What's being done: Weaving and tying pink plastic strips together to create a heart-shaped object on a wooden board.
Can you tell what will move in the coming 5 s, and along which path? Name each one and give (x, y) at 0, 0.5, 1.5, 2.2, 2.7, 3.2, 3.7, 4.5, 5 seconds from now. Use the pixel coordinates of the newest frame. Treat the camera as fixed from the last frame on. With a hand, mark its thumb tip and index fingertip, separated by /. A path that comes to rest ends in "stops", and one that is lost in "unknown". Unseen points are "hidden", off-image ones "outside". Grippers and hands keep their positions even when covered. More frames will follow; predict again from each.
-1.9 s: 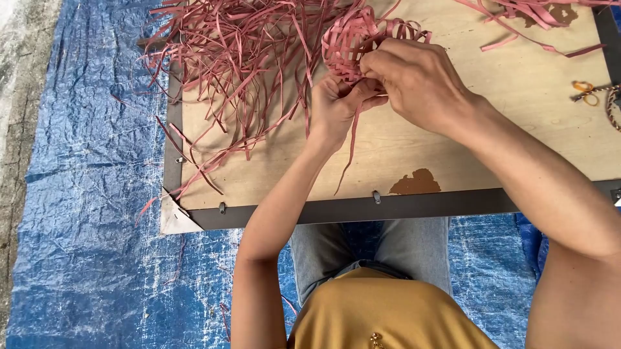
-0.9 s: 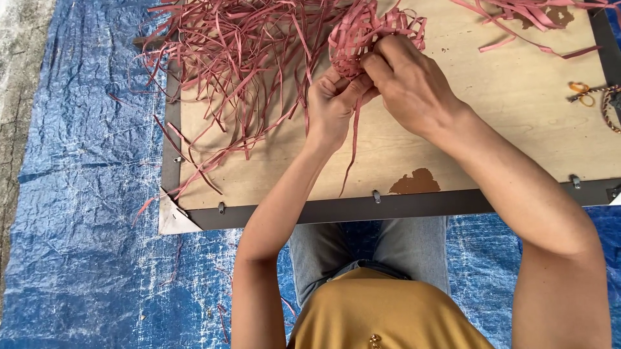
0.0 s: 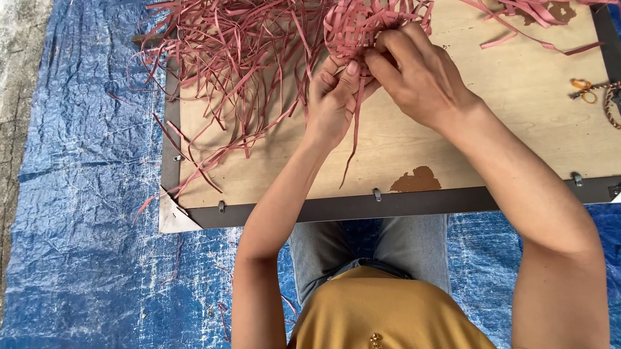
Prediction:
pink woven heart: (367, 23) (373, 22) (367, 17) (386, 13) (361, 25) (359, 10) (346, 17) (369, 35) (372, 37)
left hand: (356, 64)/(365, 46) (351, 65)/(359, 63) (347, 67)/(350, 67) (358, 69)/(364, 71) (354, 69)/(360, 63) (344, 62)/(348, 59) (329, 59)/(332, 55) (365, 69)/(368, 67) (370, 73)/(371, 75)
right hand: (374, 62)/(375, 58) (381, 61)/(381, 59) (378, 55)/(372, 68) (382, 61)/(368, 43) (393, 49)/(378, 27) (362, 49)/(367, 47) (424, 12)/(439, 3) (368, 57)/(378, 60) (376, 56)/(406, 16)

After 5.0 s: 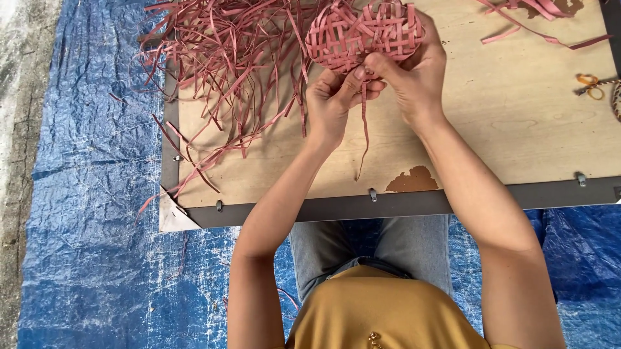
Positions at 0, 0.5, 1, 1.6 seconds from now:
pink woven heart: (364, 36) (330, 23) (337, 28) (332, 22)
left hand: (362, 73)/(364, 75) (327, 58)/(333, 63) (343, 71)/(348, 76) (342, 64)/(324, 85)
right hand: (367, 56)/(398, 14) (357, 71)/(351, 82) (344, 89)/(344, 89) (344, 84)/(347, 83)

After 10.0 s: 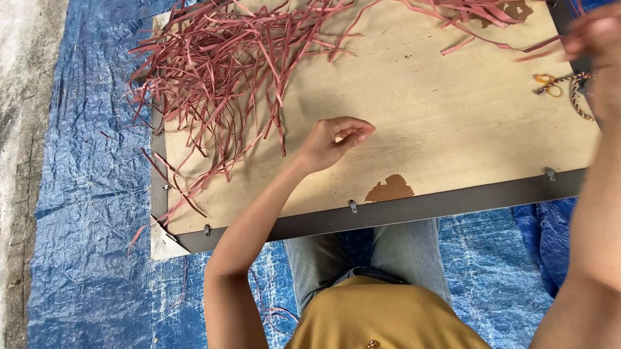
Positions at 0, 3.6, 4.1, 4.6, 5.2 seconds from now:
left hand: (362, 134)/(369, 128) (328, 110)/(345, 114) (333, 114)/(349, 119) (312, 105)/(332, 102) (299, 103)/(300, 94)
right hand: (562, 25)/(554, 29) (604, 111)/(590, 110) unknown

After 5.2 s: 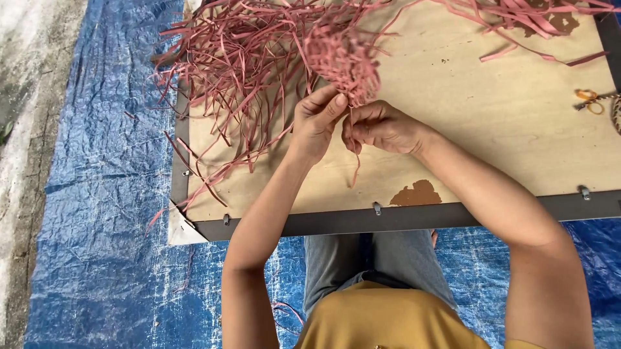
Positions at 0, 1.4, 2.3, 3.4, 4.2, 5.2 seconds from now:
pink woven heart: (342, 60) (398, 28) (521, 59) (539, 56) stops
left hand: (339, 97)/(341, 87) (379, 130)/(381, 118) (394, 147)/(398, 140) (393, 149)/(398, 142) (340, 86)/(347, 75) (335, 32)/(347, 27)
right hand: (351, 132)/(345, 133) (387, 81)/(388, 86) (519, 125)/(518, 117) (550, 102)/(554, 107) (384, 118)/(383, 119) (365, 126)/(363, 130)

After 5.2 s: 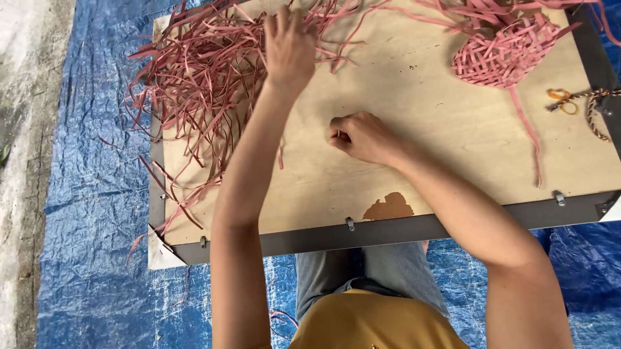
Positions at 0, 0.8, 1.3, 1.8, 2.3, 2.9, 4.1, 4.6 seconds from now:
bunch of loose pink plastic strips: hidden hidden hidden hidden hidden (250, 37) (190, 72) (286, 91)
left hand: (301, 46)/(313, 39) (298, 73)/(293, 54) (308, 64)/(278, 52) (293, 64)/(271, 37) (267, 60)/(263, 35) (251, 44)/(222, 14) (132, 38)/(91, 35) (286, 80)/(271, 71)
right hand: (336, 139)/(335, 143) (332, 141)/(332, 141) (332, 141)/(333, 142) (332, 141)/(334, 141) (333, 140)/(334, 140) (333, 140)/(332, 139) (331, 138)/(334, 141) (338, 110)/(328, 108)

